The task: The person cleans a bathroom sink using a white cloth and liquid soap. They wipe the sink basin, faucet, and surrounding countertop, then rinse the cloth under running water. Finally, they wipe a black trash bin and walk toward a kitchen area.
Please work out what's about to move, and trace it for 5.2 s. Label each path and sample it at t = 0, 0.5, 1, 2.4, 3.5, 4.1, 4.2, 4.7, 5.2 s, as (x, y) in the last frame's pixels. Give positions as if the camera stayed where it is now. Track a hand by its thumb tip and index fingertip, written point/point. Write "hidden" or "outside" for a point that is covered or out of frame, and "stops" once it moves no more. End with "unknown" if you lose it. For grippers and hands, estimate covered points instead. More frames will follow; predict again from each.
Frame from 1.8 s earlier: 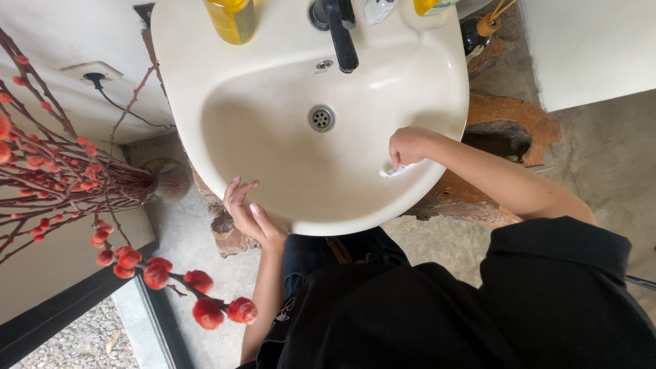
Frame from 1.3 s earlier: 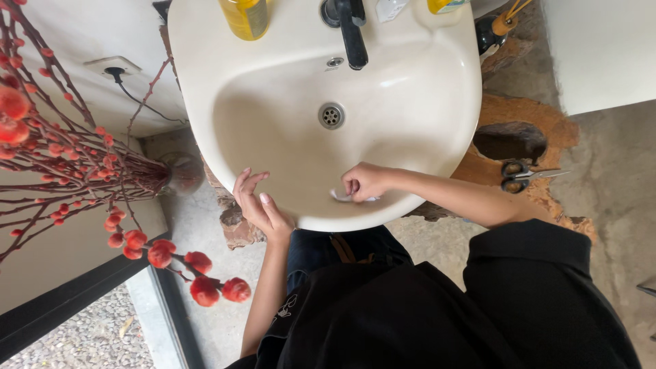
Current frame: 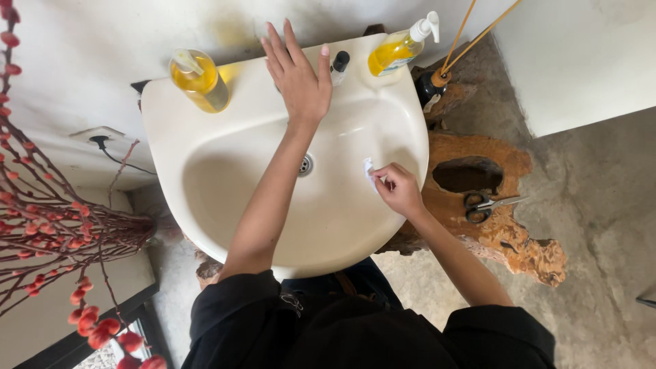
small white cloth: (370, 172) (373, 173) (378, 160) (386, 155) stops
left hand: (324, 49)/(284, 22) (282, 105)/(265, 89) (348, 172)/(356, 168) (328, 143)/(343, 146) (303, 155)/(314, 161) (289, 187)/(284, 194) (299, 159)/(300, 156) (336, 197)/(325, 179) (312, 162)/(299, 144)
right hand: (375, 177)/(378, 177) (377, 174)/(378, 172) (381, 163)/(383, 161) (387, 158)/(390, 157) stops

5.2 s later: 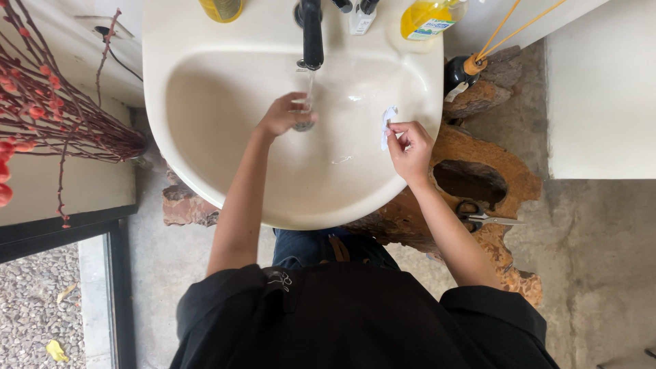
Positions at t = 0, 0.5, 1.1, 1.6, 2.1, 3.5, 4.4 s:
small white cloth: (387, 126) (387, 126) (392, 123) (410, 104) (397, 111) (374, 110) (390, 111)
left hand: (312, 115)/(305, 96) (276, 84)/(282, 106) (329, 90)/(345, 104) (309, 70)/(330, 68) (291, 65)/(296, 62) (307, 40)/(320, 36) (299, 71)/(315, 77)
right hand: (388, 130)/(391, 128) (389, 130)/(392, 128) (391, 127)/(395, 125) (409, 111)/(414, 109) (397, 116)/(400, 111) (380, 115)/(377, 110) (390, 117)/(390, 107)

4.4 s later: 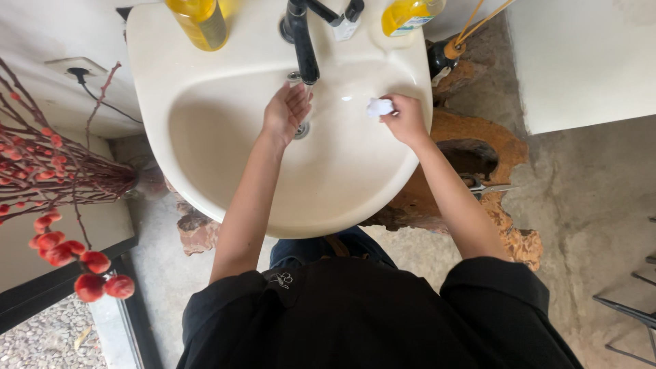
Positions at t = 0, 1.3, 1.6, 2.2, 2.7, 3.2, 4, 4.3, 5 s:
small white cloth: (380, 107) (332, 168) (290, 181) (277, 167) (328, 146) (370, 131) (373, 129) (375, 127) (383, 123)
left hand: (287, 84)/(303, 86) (246, 108)/(238, 95) (235, 119)/(225, 105) (205, 130)/(203, 117) (260, 112)/(277, 105) (307, 140)/(315, 146) (308, 87)/(312, 82) (324, 95)/(330, 92) (298, 8)/(321, 17)
right hand: (381, 112)/(380, 103) (338, 174)/(339, 170) (297, 181)/(297, 179) (275, 170)/(281, 167) (330, 152)/(328, 144) (368, 136)/(368, 131) (371, 134)/(374, 128) (373, 133)/(376, 128) (379, 128)/(383, 122)

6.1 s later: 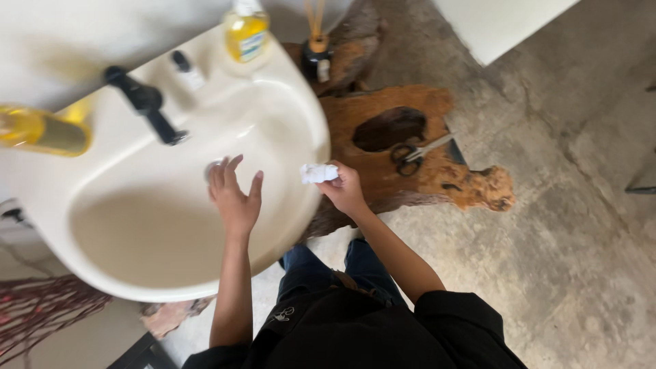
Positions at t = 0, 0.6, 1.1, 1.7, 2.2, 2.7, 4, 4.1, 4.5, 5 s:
small white cloth: (319, 173) (521, 188) (538, 159) (510, 173) (469, 178) (463, 156) (434, 152) (432, 163) stops
black-handled scissors: (418, 154) (418, 154) (421, 148) (537, 197) (508, 227) (481, 244) hidden hidden hidden hidden
left hand: (258, 173)/(239, 157) (424, 167)/(413, 143) (420, 155)/(407, 147) (575, 208)/(553, 195) (520, 239)/(505, 232) (491, 255)/(476, 247) (448, 204)/(438, 205) (448, 203)/(437, 204) (445, 204)/(435, 207) (458, 192)/(445, 194)
right hand: (317, 181)/(318, 175) (517, 192)/(519, 186) (536, 162)/(538, 159) (508, 175)/(504, 172) (469, 181)/(467, 179) (462, 160)/(460, 157) (437, 153)/(433, 152) (435, 164)/(432, 163) (444, 183)/(446, 182) (438, 162)/(436, 164)

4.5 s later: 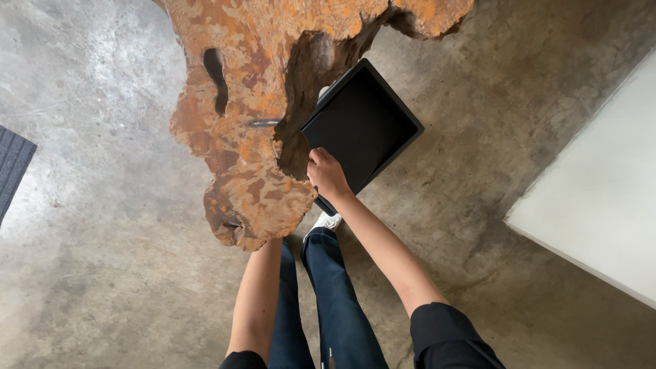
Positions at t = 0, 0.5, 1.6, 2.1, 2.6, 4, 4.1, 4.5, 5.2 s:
small white cloth: (339, 147) (338, 150) (388, 149) (353, 130) (320, 126) (334, 188) (335, 193) (352, 164) (359, 169)
black-handled scissors: hidden hidden (315, 215) (308, 216) hidden (306, 224) (299, 219) stops
black swing-lid trash bin: (348, 135) (353, 149) (368, 157) (351, 146) (339, 146) (332, 163) (330, 163) stops
left hand: (282, 185)/(275, 172) (307, 198)/(300, 182) (314, 206)/(315, 207) (298, 201)/(293, 189) (291, 193)/(289, 183) (309, 219)/(304, 215) (309, 219)/(304, 214) (305, 225)/(301, 214) (305, 222)/(303, 211)
right hand: (312, 169)/(314, 171) (347, 157)/(344, 155) (397, 162)/(395, 153) (360, 142)/(358, 136) (331, 139)/(329, 135) (354, 165)/(353, 163) (346, 201)/(341, 196) (356, 171)/(355, 169) (366, 179)/(363, 174)

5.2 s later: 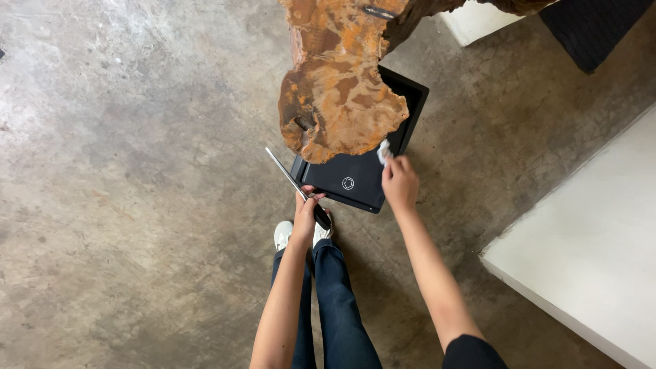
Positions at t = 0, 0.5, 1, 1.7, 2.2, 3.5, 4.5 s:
small white cloth: (384, 153) (338, 196) (368, 184) (297, 187) hidden (403, 83) (404, 133)
black-handled scissors: (302, 192) (303, 192) (304, 195) (278, 216) (283, 208) (321, 201) (302, 214)
left hand: (313, 197)/(312, 186) (316, 199)/(312, 188) (316, 201)/(313, 188) (291, 222)/(289, 202) (295, 216)/(295, 196) (327, 204)/(330, 182) (309, 223)/(313, 200)
right hand: (389, 165)/(387, 159) (348, 206)/(345, 202) (377, 194)/(376, 188) (310, 198)/(303, 190) (323, 135)/(318, 128) (406, 95)/(407, 87) (411, 147)/(406, 136)

